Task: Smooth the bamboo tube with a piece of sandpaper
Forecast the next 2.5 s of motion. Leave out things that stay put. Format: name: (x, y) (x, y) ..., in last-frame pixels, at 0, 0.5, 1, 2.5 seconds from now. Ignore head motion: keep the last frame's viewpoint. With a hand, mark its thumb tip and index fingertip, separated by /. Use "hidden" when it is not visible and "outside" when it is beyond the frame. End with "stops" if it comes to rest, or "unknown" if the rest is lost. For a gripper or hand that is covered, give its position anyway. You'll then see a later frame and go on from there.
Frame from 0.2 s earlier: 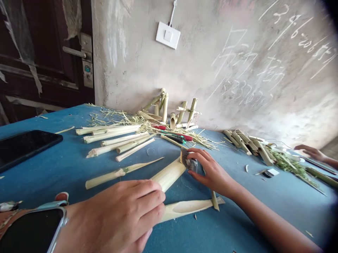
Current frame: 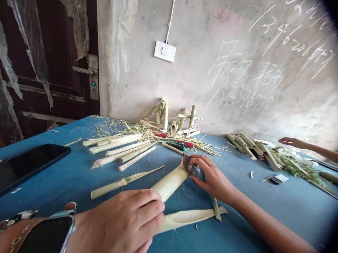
thick pale bamboo tube: (165, 188) (169, 183) (181, 178) (175, 181)
dark grey sandpaper piece: (191, 167) (197, 160) (215, 153) hidden
left hand: (153, 235)/(162, 227) outside/(158, 225) (175, 194)/(167, 185) unknown
right hand: (191, 174)/(189, 166) (196, 170)/(198, 163) (210, 159)/(214, 155) (198, 136)/(198, 131)

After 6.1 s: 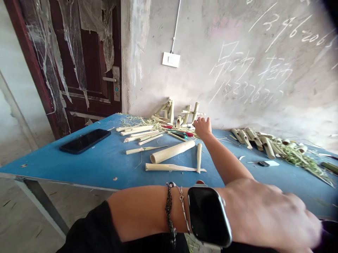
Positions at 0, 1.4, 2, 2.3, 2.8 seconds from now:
left hand: (294, 218)/(286, 219) (251, 184)/(248, 188) (229, 161)/(229, 165) (305, 246)/outside (298, 233)/(295, 237)
right hand: (197, 126)/(196, 123) (196, 123)/(194, 122) (188, 143)/(188, 142) (187, 124)/(188, 122) (181, 135)/(186, 132)

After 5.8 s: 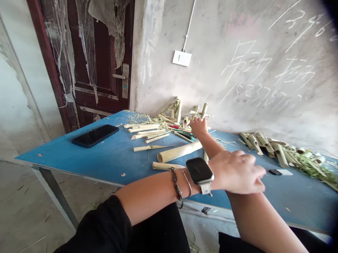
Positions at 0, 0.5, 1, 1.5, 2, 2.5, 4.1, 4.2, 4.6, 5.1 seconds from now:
thick pale bamboo tube: (180, 152) (180, 152) (180, 152) (180, 152) (180, 152) (180, 152) hidden (180, 140) (185, 135) hidden
dark grey sandpaper piece: hidden hidden hidden hidden hidden hidden (183, 142) (180, 141) (174, 141) hidden
right hand: (193, 126)/(192, 123) (194, 126)/(193, 123) (194, 126)/(193, 124) (196, 126)/(196, 123) (189, 119)/(187, 116) (181, 119)/(177, 117) (188, 144)/(180, 133) (187, 146)/(177, 136) (185, 143)/(175, 134) (185, 142)/(176, 132)

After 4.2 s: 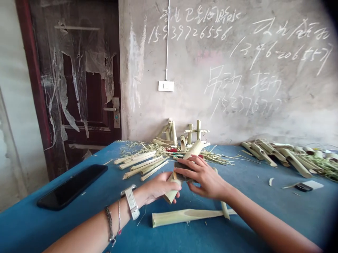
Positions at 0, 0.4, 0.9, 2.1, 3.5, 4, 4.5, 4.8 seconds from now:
thick pale bamboo tube: (183, 171) (187, 164) hidden (196, 167) (188, 165) (187, 172) (191, 169) (200, 179)
dark grey sandpaper piece: (182, 172) (176, 175) hidden hidden hidden hidden hidden hidden
right hand: (193, 177)/(177, 167) (189, 174)/(175, 165) (189, 173)/(176, 162) (208, 153)/(199, 139) (192, 168)/(183, 157) (196, 162)/(190, 148) (192, 168)/(187, 155) (189, 174)/(183, 158)

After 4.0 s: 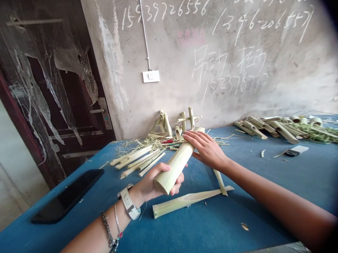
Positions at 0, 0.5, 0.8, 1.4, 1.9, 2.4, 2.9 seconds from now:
thick pale bamboo tube: (180, 160) (184, 157) (194, 165) (194, 137) (192, 141) (185, 140) (179, 140)
dark grey sandpaper piece: hidden hidden hidden (192, 154) (191, 161) (197, 144) hidden
left hand: (173, 166)/(188, 168) (180, 167)/(178, 152) (185, 177)/(184, 153) (176, 166)/(174, 155) (183, 174)/(179, 160) (178, 159)/(179, 165) (176, 158)/(177, 163)
right hand: (189, 149)/(182, 137) (186, 156)/(180, 144) (184, 163)/(176, 148) (181, 161)/(177, 153) (184, 151)/(181, 153) (194, 143)/(190, 140) (191, 151)/(178, 141)

